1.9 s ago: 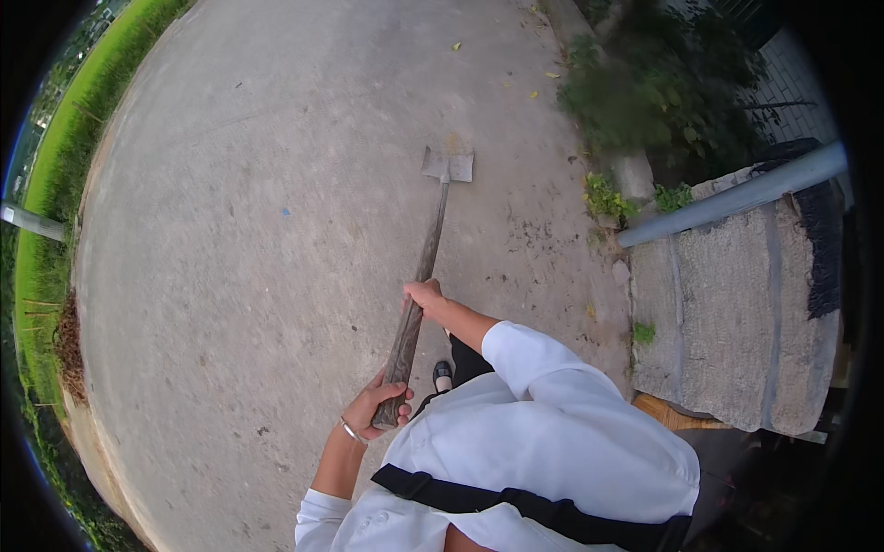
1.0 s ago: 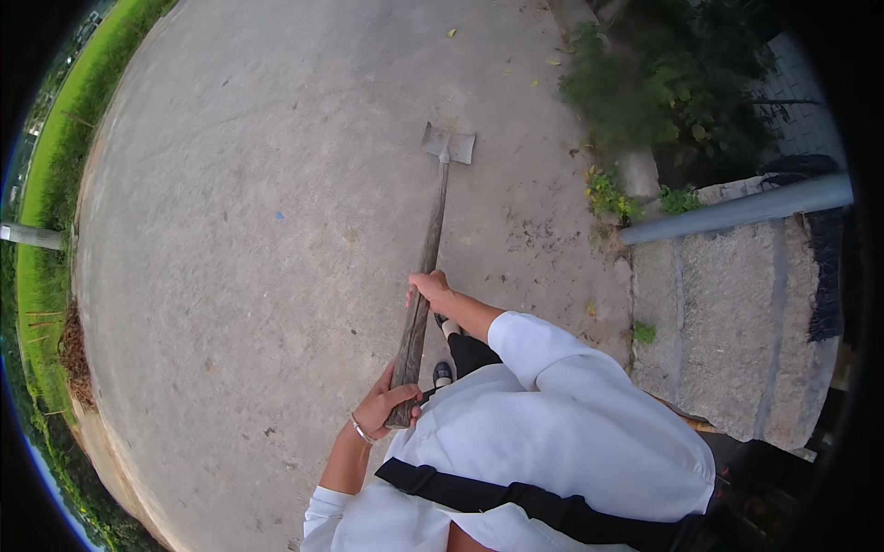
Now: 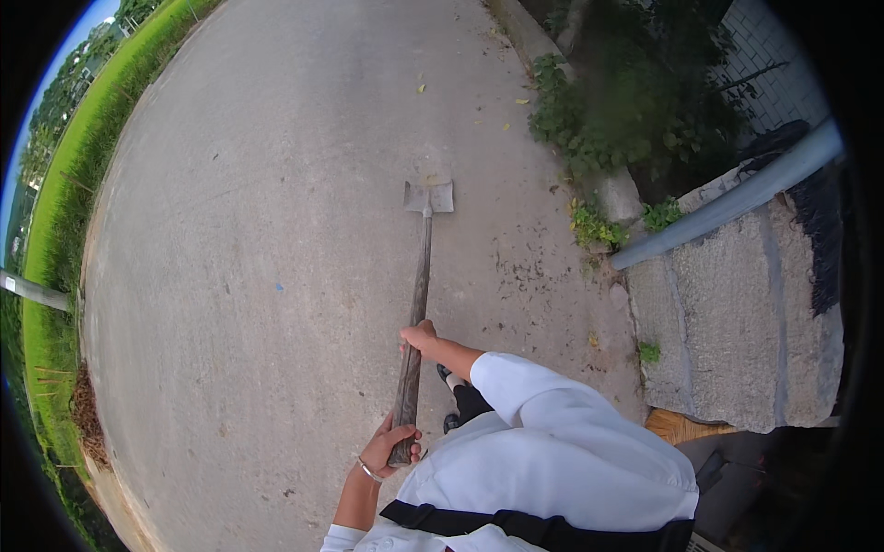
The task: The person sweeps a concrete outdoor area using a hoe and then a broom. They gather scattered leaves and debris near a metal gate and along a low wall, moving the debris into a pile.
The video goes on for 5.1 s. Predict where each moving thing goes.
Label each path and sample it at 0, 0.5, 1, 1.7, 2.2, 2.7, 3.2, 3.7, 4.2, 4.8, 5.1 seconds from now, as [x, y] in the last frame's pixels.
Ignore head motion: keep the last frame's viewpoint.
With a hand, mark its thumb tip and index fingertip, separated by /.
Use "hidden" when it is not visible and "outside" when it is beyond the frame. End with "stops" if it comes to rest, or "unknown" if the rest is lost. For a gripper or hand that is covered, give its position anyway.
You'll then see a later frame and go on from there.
long wooden-handled hoe: [420, 297] [413, 331] [420, 400] [537, 472] [624, 484] [706, 470] [703, 454] [703, 454] [709, 465] [652, 479] [615, 500]
straw hand broom: [684, 428] [684, 428] [684, 428] [684, 428] [684, 428] [684, 428] [684, 428] [675, 442] [635, 475] [603, 461] [602, 431]
left hand: [411, 430]/[407, 415] [385, 497]/[383, 469] outside/[315, 522] outside outside unknown
right hand: [402, 333]/[408, 335] [393, 356]/[396, 357] [377, 404]/[377, 408] [528, 432]/[523, 439] [610, 439]/[596, 440] [685, 436]/[681, 434] [747, 426]/[742, 418] [708, 458]/[706, 453] [649, 499]/[645, 499] [619, 523]/[624, 505] [607, 479]/[616, 465]

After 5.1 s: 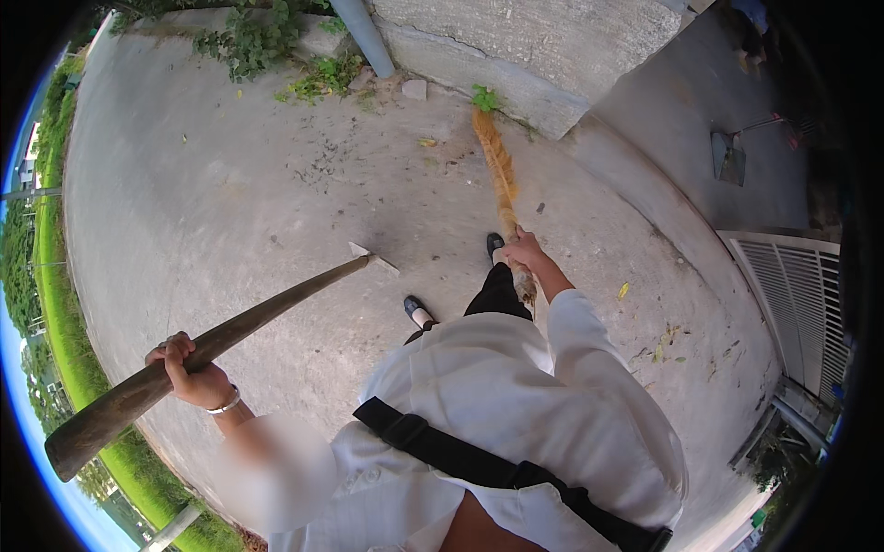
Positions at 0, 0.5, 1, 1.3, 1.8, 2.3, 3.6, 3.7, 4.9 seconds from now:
long wooden-handled hoe: [256, 317] [243, 366] [236, 383] [241, 385] [274, 392] [280, 396] [245, 359] [243, 356] [237, 340]
straw hand broom: [506, 204] [492, 179] [448, 206] [466, 187] [418, 195] [417, 152] [356, 126] [355, 123] [295, 120]
left hand: [168, 346]/[168, 354] [188, 399]/[189, 405] [187, 420]/[190, 428] [188, 427]/[194, 434] [221, 468]/[225, 471] [235, 484]/[240, 484] [201, 440]/[207, 445] [200, 441]/[206, 445] [197, 420]/[201, 426]
right hand: [510, 253]/[520, 228] [512, 234]/[512, 201] [481, 239]/[473, 212] [467, 229]/[468, 204] [452, 216]/[443, 187] [433, 143]/[427, 133] [328, 116]/[328, 113] [327, 112]/[326, 109] [245, 117]/[250, 113]

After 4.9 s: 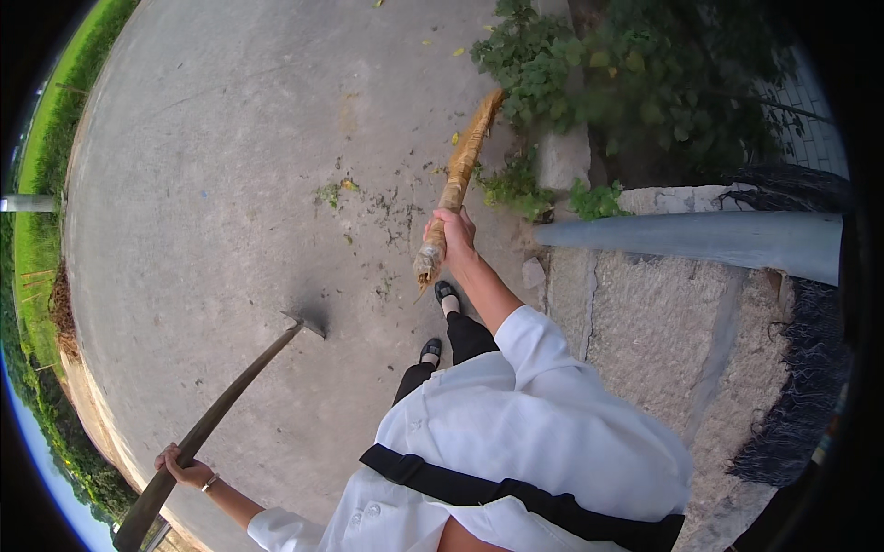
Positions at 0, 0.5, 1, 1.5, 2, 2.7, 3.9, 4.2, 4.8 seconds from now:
long wooden-handled hoe: [228, 397] [225, 391] [223, 388] [221, 382] [222, 380] [217, 391] [231, 442] [230, 447] [282, 446]
straw hand broom: [457, 184] [456, 184] [494, 158] [505, 154] [469, 176] [461, 241] [484, 322] [464, 344] [480, 336]
left hand: [166, 452]/[169, 458] [163, 440]/[165, 445] [160, 440]/[161, 443] [159, 434]/[162, 439] [161, 434]/[163, 439] [162, 429]/[160, 434] [178, 454]/[177, 458] [145, 468]/[145, 471] [145, 516]/[147, 515]
right hand: [436, 213]/[444, 204] [462, 210]/[462, 205] [483, 172]/[486, 172] [493, 169]/[500, 166] [453, 211]/[464, 196] [463, 299]/[475, 274] [478, 368]/[493, 342] [472, 385]/[477, 356] [464, 366]/[478, 345]

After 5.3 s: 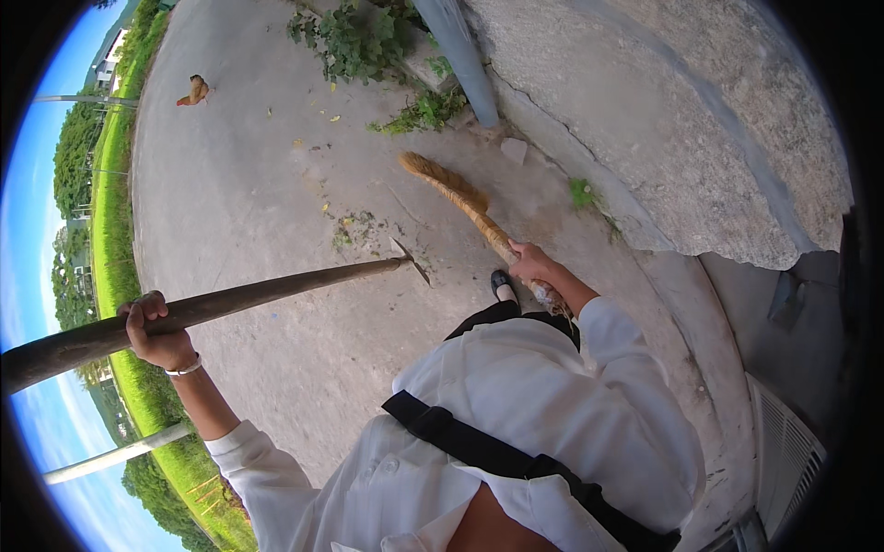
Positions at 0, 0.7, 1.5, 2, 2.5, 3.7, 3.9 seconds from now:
long wooden-handled hoe: [242, 298] [352, 149] outside [494, 1] [502, 29] [508, 55] [508, 55]
straw hand broom: [483, 224] [576, 290] [581, 300] [554, 284] [496, 328] [428, 337] [426, 293]
left hand: [133, 309]/[137, 313] [260, 98]/[260, 106] outside outside outside [526, 175]/[541, 184] [512, 175]/[525, 185]
right hand: [509, 274]/[511, 241] [590, 343]/[588, 324] [581, 361]/[580, 349] [521, 353]/[527, 353] [449, 344]/[452, 341] [381, 310]/[391, 312] [373, 281]/[385, 283]

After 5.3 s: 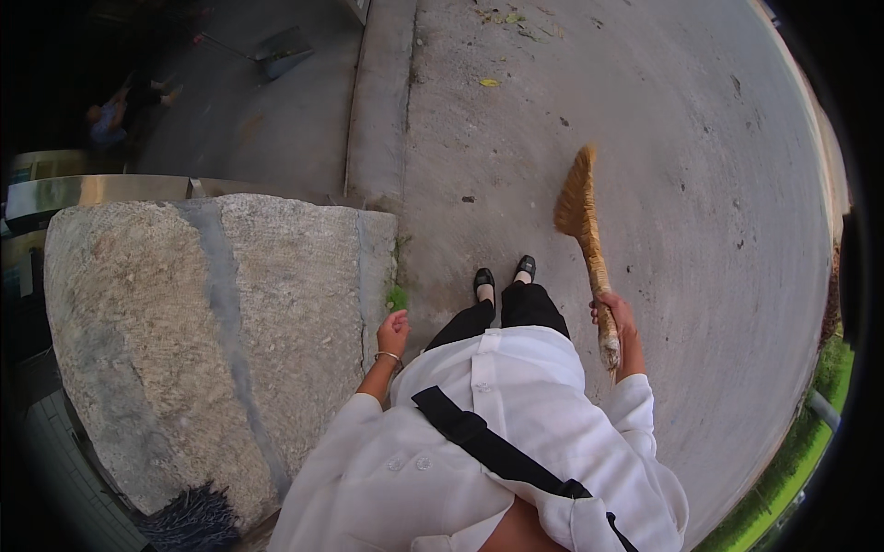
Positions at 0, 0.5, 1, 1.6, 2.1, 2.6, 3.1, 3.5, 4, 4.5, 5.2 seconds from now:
straw hand broom: [590, 246] [448, 187] [466, 108] [555, 110] [573, 121] [468, 52] [499, 29] [485, 25] [471, 1] [519, 2] [553, 26]
left hand: [406, 323]/[405, 313] [397, 301]/[393, 291] [404, 259]/[400, 250] [377, 209]/[377, 198] [382, 173]/[383, 163] [382, 164]/[381, 156] [361, 114]/[360, 110] [367, 100]/[367, 95] [383, 133]/[381, 130] [386, 105]/[382, 100] [394, 78]/[392, 72]
right hand: [599, 295]/[596, 294] [473, 204]/[472, 207] [487, 136]/[484, 135] [551, 136]/[552, 138] [566, 146]/[569, 148] [479, 72]/[478, 73] [500, 45]/[500, 50] [503, 40]/[502, 44] [478, 11]/[476, 14] [516, 9]/[517, 16] [549, 38]/[551, 43]

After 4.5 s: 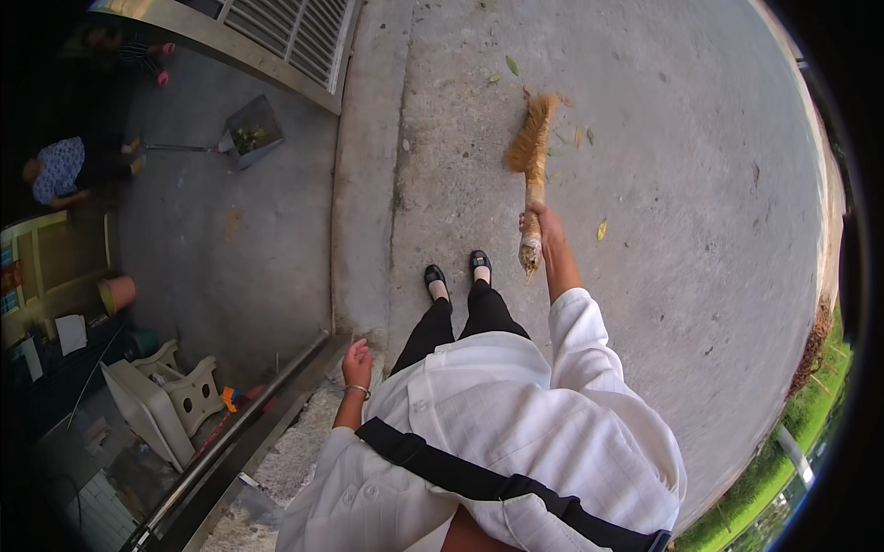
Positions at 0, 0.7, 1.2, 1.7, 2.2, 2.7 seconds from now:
straw hand broom: [535, 182] [568, 237] [540, 231] [524, 229] [516, 255] [467, 361]
left hand: [369, 353]/[364, 340] [373, 321]/[370, 305] [387, 326]/[385, 313] [398, 411]/[393, 404] [382, 508]/[378, 507] [393, 534]/[384, 532]
right hand: [529, 203]/[527, 204] [557, 265]/[558, 265] [535, 261]/[534, 262] [524, 222]/[519, 230] [506, 242]/[498, 246] [463, 337]/[458, 345]

